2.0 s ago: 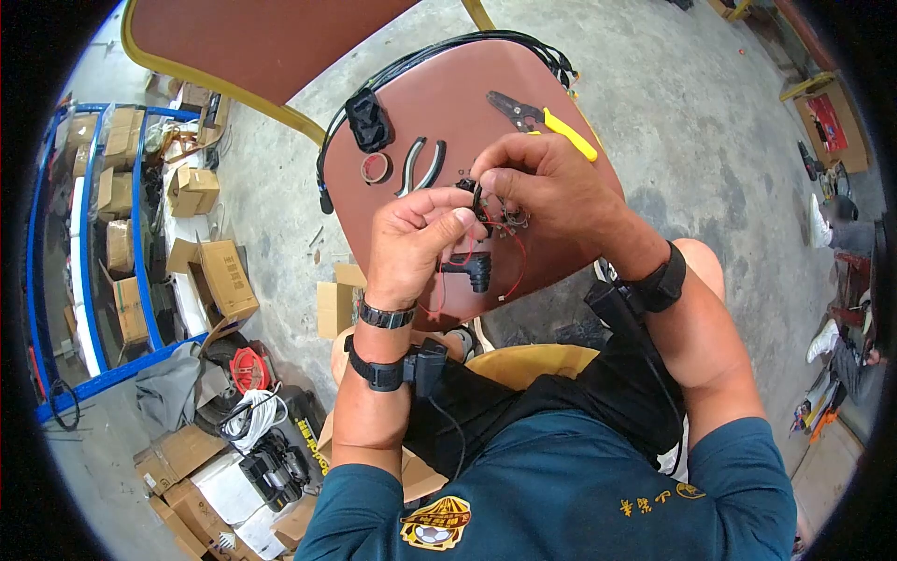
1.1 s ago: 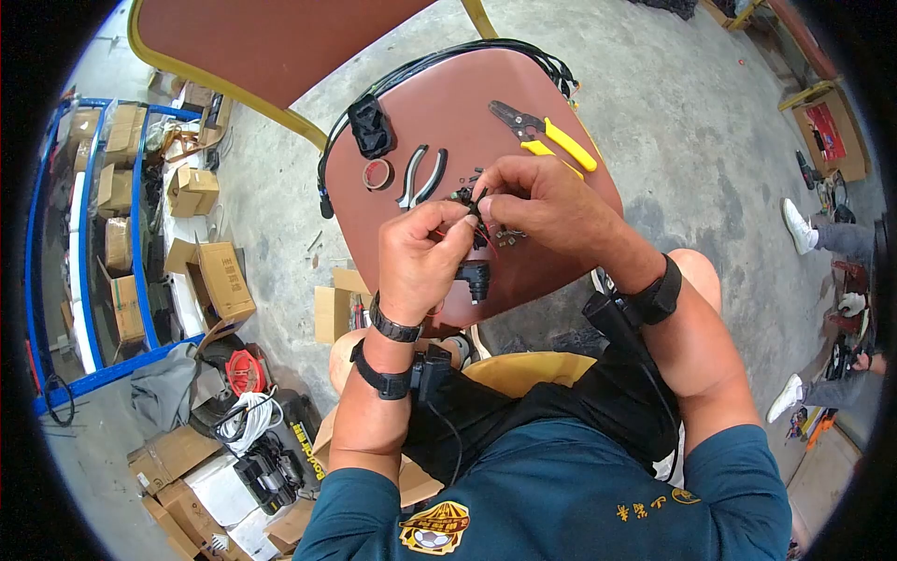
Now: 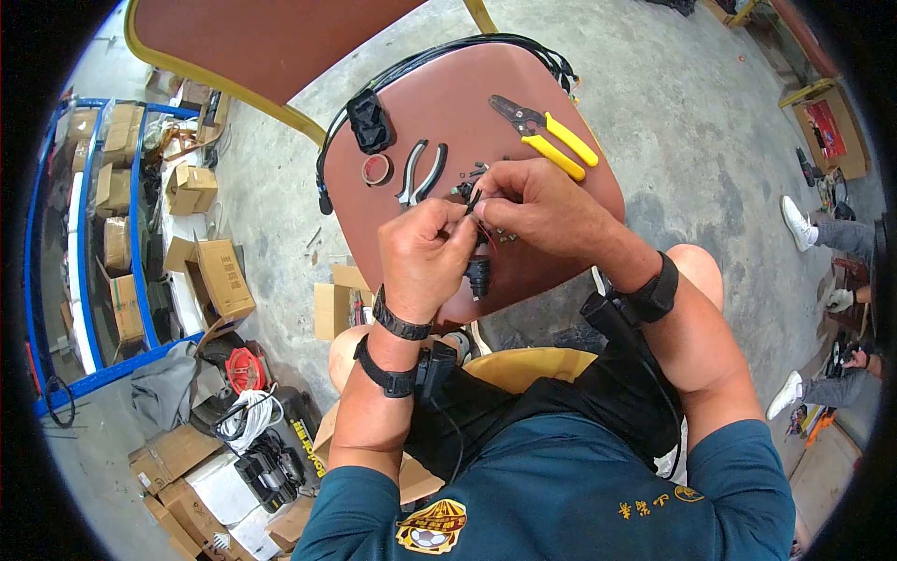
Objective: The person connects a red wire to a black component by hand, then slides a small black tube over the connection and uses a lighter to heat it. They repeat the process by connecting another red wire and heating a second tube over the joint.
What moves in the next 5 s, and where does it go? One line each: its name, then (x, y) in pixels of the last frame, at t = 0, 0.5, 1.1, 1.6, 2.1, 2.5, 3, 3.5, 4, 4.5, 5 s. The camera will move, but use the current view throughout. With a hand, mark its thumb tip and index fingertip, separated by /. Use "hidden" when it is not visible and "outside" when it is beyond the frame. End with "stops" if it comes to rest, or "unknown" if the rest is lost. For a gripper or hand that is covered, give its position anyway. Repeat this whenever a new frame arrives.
thin red wire: (491, 241) hidden hidden (484, 239) (482, 239) hidden hidden hidden hidden (473, 213) (470, 212)
small black tubular component: (472, 203) (476, 207) (479, 212) (470, 201) (475, 199) (471, 198) hidden hidden hidden hidden (455, 146)
left hand: (467, 216)/(462, 217) (472, 221)/(465, 228) (475, 225)/(467, 233) (473, 216)/(470, 210) (469, 217)/(472, 201) (466, 217)/(467, 204) (464, 222)/(468, 212) (452, 229)/(446, 224) (454, 212)/(462, 211) (467, 177)/(469, 170) (459, 171)/(462, 162)
right hand: (489, 208)/(487, 210) (492, 213)/(493, 216) (494, 211)/(497, 211) (488, 202)/(487, 205) (491, 191)/(484, 190) (486, 195)/(491, 194) (474, 209)/(475, 202) (454, 203)/(458, 204) (456, 166)/(459, 172) (468, 149)/(462, 147) (457, 154)/(457, 149)

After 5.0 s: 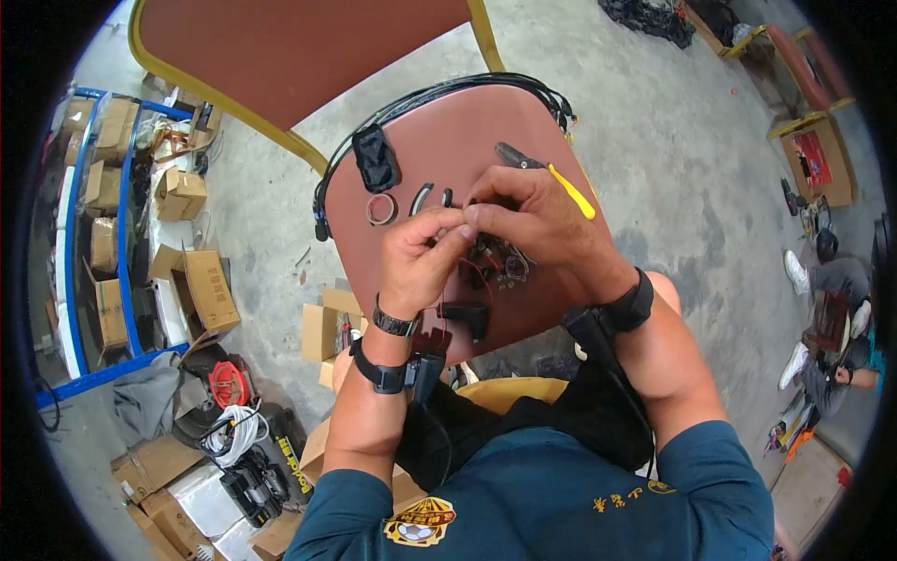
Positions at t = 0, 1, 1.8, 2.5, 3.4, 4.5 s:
thin red wire: (481, 271) (457, 275) (458, 301) (458, 311) (448, 297) (443, 308)
small black tubular component: (469, 206) (434, 195) (415, 215) (391, 212) (372, 198) (336, 190)
left hand: (471, 230)/(474, 220) (434, 208)/(447, 199) (399, 202)/(413, 198) (373, 198)/(387, 195) (354, 188)/(372, 186) (315, 191)/(338, 189)
right hand: (473, 217)/(471, 210) (465, 230)/(461, 235) (444, 250)/(451, 251) (443, 271)/(442, 268) (466, 252)/(465, 254) (447, 294)/(455, 302)

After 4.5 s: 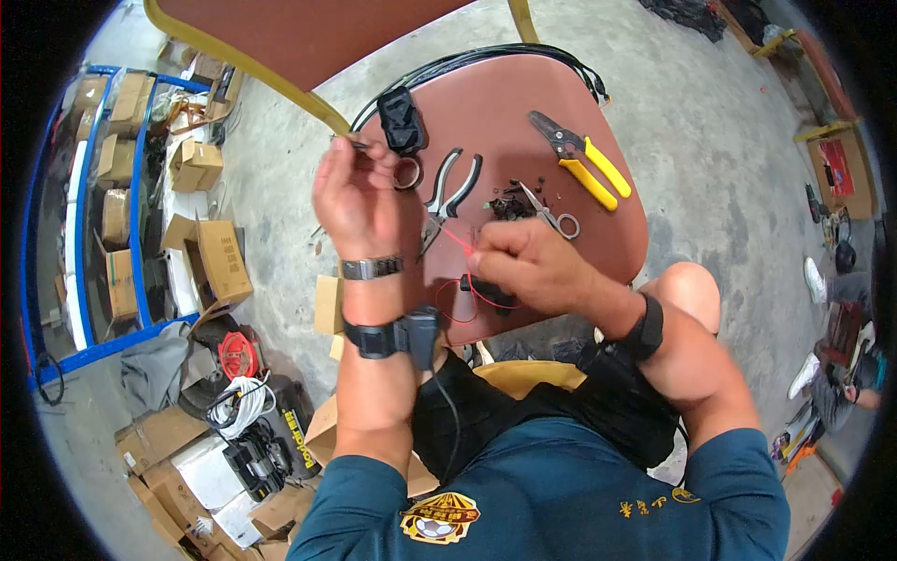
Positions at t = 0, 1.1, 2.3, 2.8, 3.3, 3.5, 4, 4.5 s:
thin red wire: (471, 278) (518, 271) (509, 273) (511, 272) (511, 276) (511, 279) (519, 287) (521, 288)
small black tubular component: (359, 146) (454, 196) (445, 191) hidden hidden hidden hidden hidden
left hand: (336, 146)/(361, 145) (499, 194)/(500, 171) (481, 180)/(487, 173) (477, 175)/(482, 177) (452, 156)/(469, 156) (458, 159)/(476, 157) (482, 175)/(490, 169) (484, 177)/(487, 162)
right hand: (476, 262)/(483, 272) (505, 182)/(491, 180) (513, 173)/(507, 180) (522, 151)/(514, 165) (510, 168)/(500, 183) (503, 174)/(494, 187) (509, 184)/(504, 182) (515, 174)/(505, 169)

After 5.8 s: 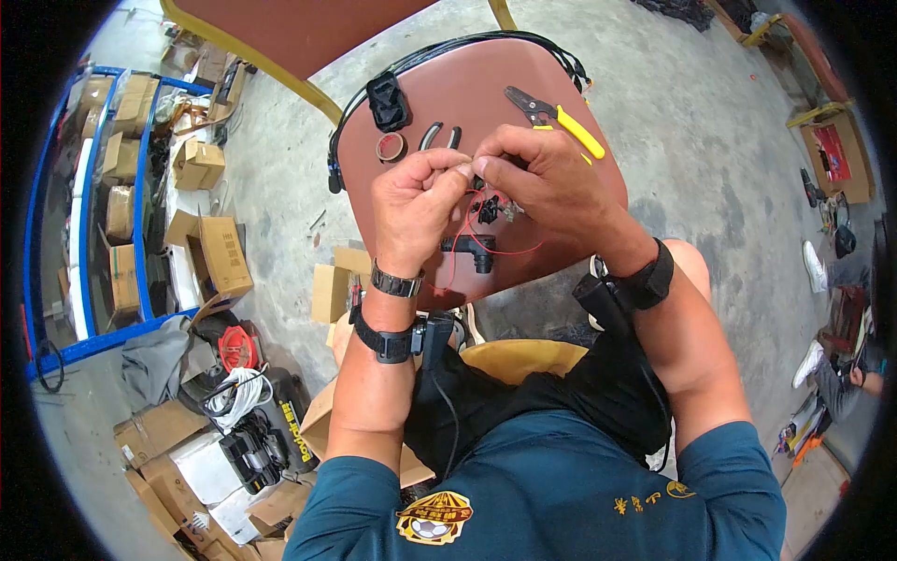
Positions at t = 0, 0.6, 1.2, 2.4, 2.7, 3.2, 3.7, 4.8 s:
thin red wire: (498, 252) (503, 259) (523, 251) (533, 263) (516, 258) (524, 271) (516, 267) (518, 260)
small black tubular component: hidden (438, 187) (454, 174) (478, 192) (475, 191) (471, 190) hidden hidden
left hand: (464, 169)/(470, 162) (473, 181)/(478, 177) (489, 175)/(494, 172) (498, 172)/(503, 168) (474, 168)/(479, 167) (495, 178)/(497, 178) (484, 175)/(487, 177) (479, 178)/(483, 181)
right hand: (485, 169)/(486, 171) (504, 195)/(498, 181) (514, 164)/(514, 164) (517, 177)/(512, 173) (519, 173)/(503, 151) (517, 191)/(512, 183) (506, 182)/(505, 167) (508, 177)/(509, 172)

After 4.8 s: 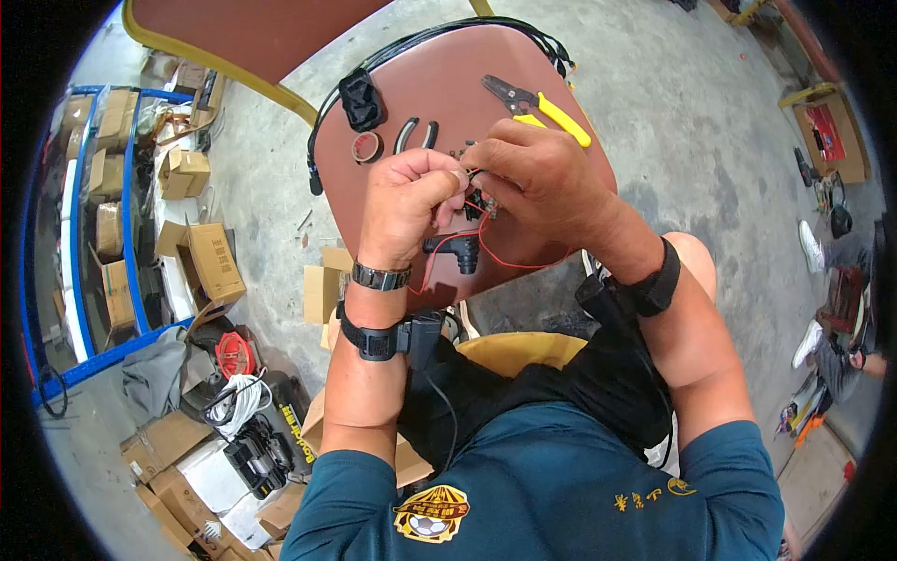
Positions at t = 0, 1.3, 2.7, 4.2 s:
thin red wire: (499, 262) (496, 274) (506, 240) (501, 251)
left hand: (455, 177)/(459, 180) (461, 180)/(466, 180) (474, 180)/(475, 174) (470, 174)/(471, 167)

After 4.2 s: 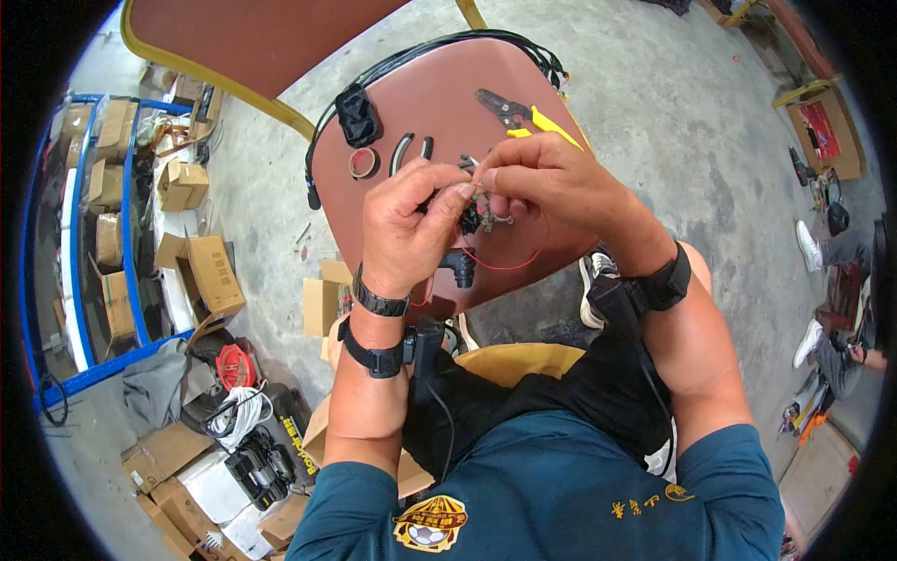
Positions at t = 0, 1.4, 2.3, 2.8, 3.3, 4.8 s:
left hand: (464, 190)/(465, 184) (460, 192)/(464, 193) (460, 188)/(463, 185) (465, 196)/(470, 190) (465, 197)/(468, 188) (467, 205)/(467, 203)

